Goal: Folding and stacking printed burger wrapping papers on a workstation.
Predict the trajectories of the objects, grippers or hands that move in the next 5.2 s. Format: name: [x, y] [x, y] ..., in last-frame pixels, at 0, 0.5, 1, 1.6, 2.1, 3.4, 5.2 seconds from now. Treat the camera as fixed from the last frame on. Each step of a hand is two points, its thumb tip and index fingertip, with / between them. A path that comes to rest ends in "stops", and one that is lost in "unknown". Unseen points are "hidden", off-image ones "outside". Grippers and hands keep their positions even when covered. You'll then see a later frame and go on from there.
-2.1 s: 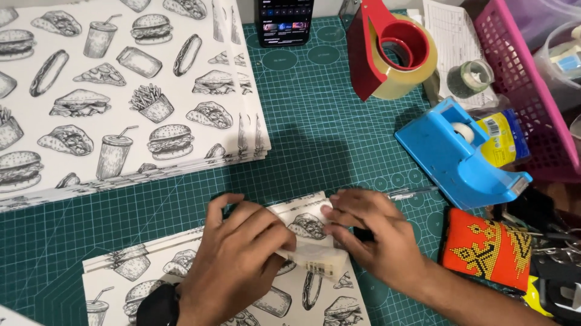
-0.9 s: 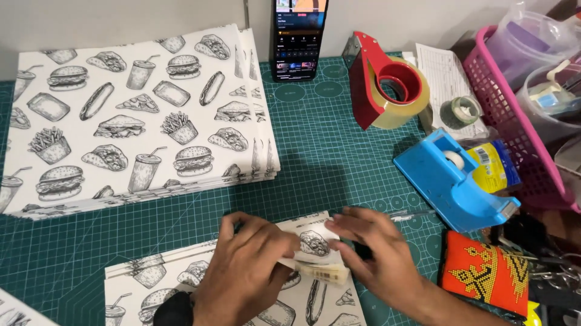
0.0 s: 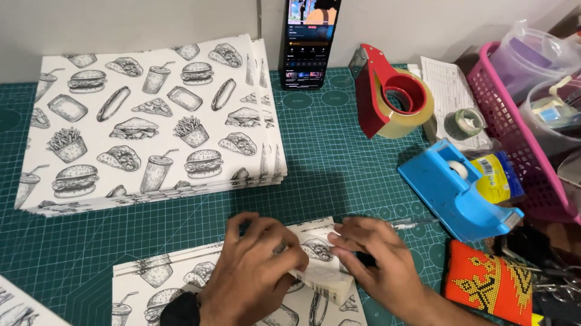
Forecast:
batch of printed burger wrapping papers: [277, 306] [277, 307] [273, 309] [263, 316] [263, 314] outside outside
left hand: [289, 268]/[300, 266] [287, 266]/[300, 260] [294, 267]/[300, 252] [287, 262]/[301, 261] [298, 264]/[301, 255] [298, 285]/[300, 287] unknown
right hand: [334, 254]/[336, 233] [335, 254]/[337, 230] [344, 253]/[348, 232] [338, 250]/[341, 228] [341, 254]/[346, 230] [362, 285]/[355, 256] [337, 286]/[314, 283]

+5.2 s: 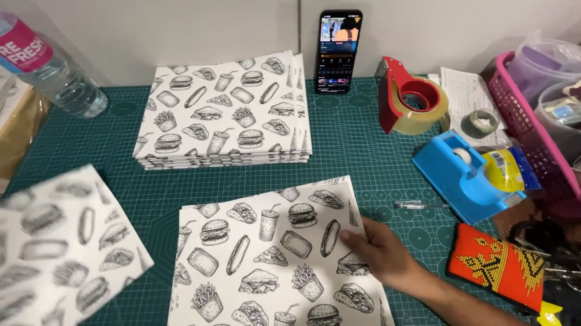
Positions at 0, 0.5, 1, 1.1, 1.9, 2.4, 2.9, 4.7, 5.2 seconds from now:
batch of printed burger wrapping papers: [272, 263] [275, 262] [324, 295] [333, 308] [262, 261] [276, 255] [283, 219] [200, 267] [226, 236]
thin bundle of printed burger wrapping papers: hidden hidden [211, 218] [243, 230] [262, 261] hidden hidden hidden hidden
right hand: [343, 235]/[326, 235] [341, 232]/[325, 234] [341, 238]/[326, 232] [340, 240]/[324, 234] [365, 216]/[336, 218] [361, 231]/[363, 208] [417, 222]/[421, 207] unknown

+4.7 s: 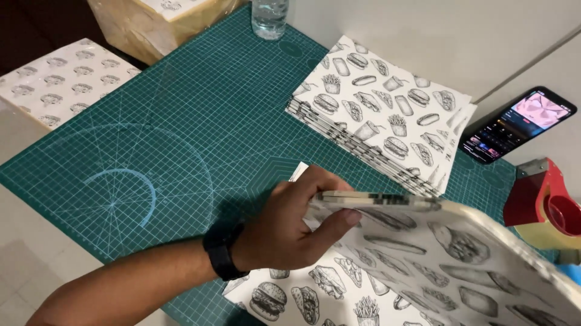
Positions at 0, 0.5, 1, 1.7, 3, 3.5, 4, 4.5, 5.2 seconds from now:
batch of printed burger wrapping papers: [431, 258] [433, 240] [456, 259] [466, 305] [455, 153] [436, 84] [391, 109] [395, 105] [391, 108]
left hand: [351, 218]/[341, 194] [342, 214]/[342, 189] [354, 220]/[350, 192] [322, 275]/[311, 246] [370, 83]/[333, 78] [376, 28]/[369, 5] [342, 35]/[344, 26] [317, 113]/[322, 99] [316, 114]/[324, 109]

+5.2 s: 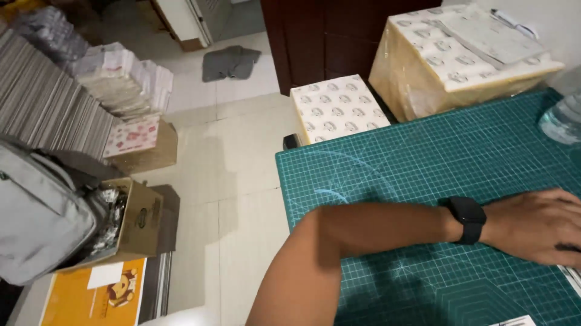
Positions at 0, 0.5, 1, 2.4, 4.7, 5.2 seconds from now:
left hand: outside outside outside outside [576, 254]/outside [580, 249]/outside

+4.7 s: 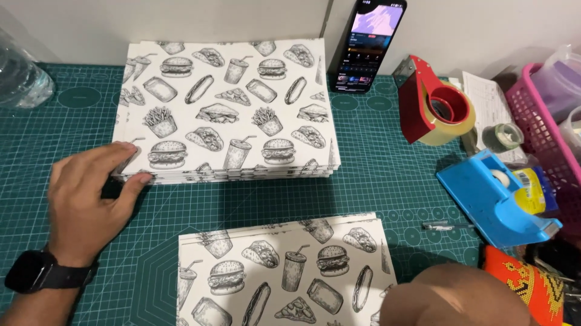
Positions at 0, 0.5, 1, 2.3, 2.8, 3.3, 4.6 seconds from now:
left hand: [148, 174]/[134, 153] [145, 168]/[132, 150] [150, 179]/[132, 151] [300, 243]/[289, 226] [293, 250]/[282, 237] [342, 263]/[337, 240] [334, 256]/[335, 265]

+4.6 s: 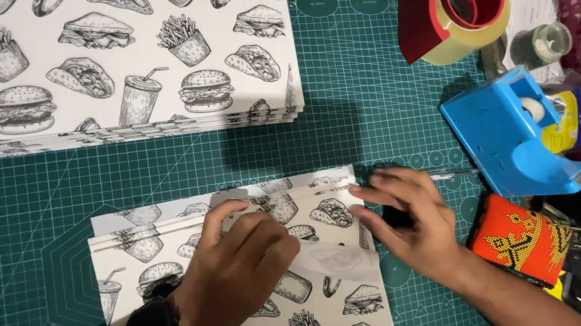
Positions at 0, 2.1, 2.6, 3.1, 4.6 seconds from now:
left hand: [290, 236]/[290, 248] [274, 244]/[292, 248] [271, 240]/[288, 242] [276, 239]/[288, 241] [272, 242]/[290, 247]

